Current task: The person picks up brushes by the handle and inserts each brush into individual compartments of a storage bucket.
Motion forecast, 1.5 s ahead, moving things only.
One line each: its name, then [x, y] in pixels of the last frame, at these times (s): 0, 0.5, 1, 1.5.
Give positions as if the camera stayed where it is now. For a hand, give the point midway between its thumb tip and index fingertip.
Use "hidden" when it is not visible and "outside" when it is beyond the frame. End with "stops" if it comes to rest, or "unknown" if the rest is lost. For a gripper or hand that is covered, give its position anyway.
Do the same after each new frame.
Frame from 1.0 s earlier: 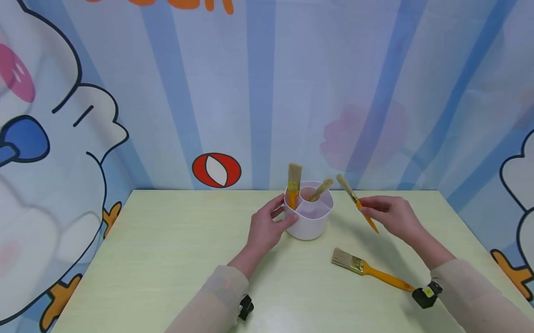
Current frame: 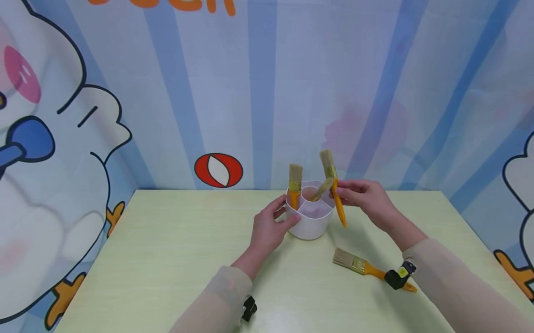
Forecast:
small orange-handled paintbrush: [335, 186] [337, 166] [337, 177] [332, 182]
right hand: [329, 186] [329, 168] [331, 180] [327, 185]

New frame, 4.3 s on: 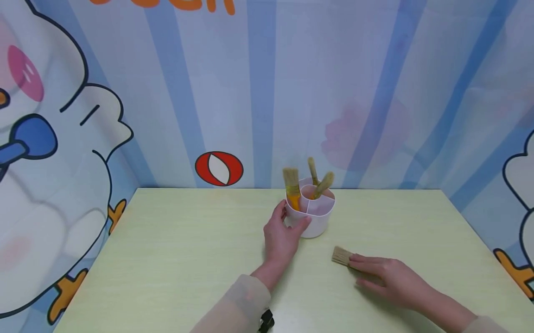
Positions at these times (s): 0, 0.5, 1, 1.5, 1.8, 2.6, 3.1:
wide orange-handled paintbrush: [367, 265] [362, 259] stops
right hand: [344, 264] [341, 257] [340, 257] [339, 257] [339, 256] [345, 253] [349, 255]

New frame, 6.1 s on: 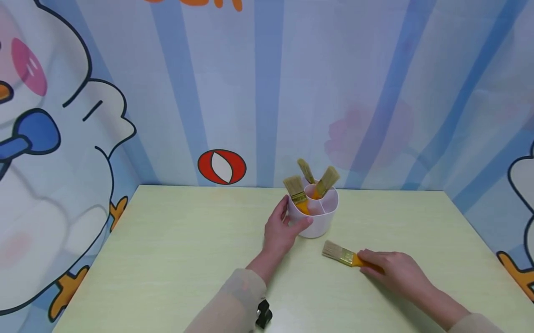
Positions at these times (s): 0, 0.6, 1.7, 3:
wide orange-handled paintbrush: [358, 261] [352, 263] [345, 210] [333, 181]
right hand: [351, 256] [347, 255] [342, 212] [329, 180]

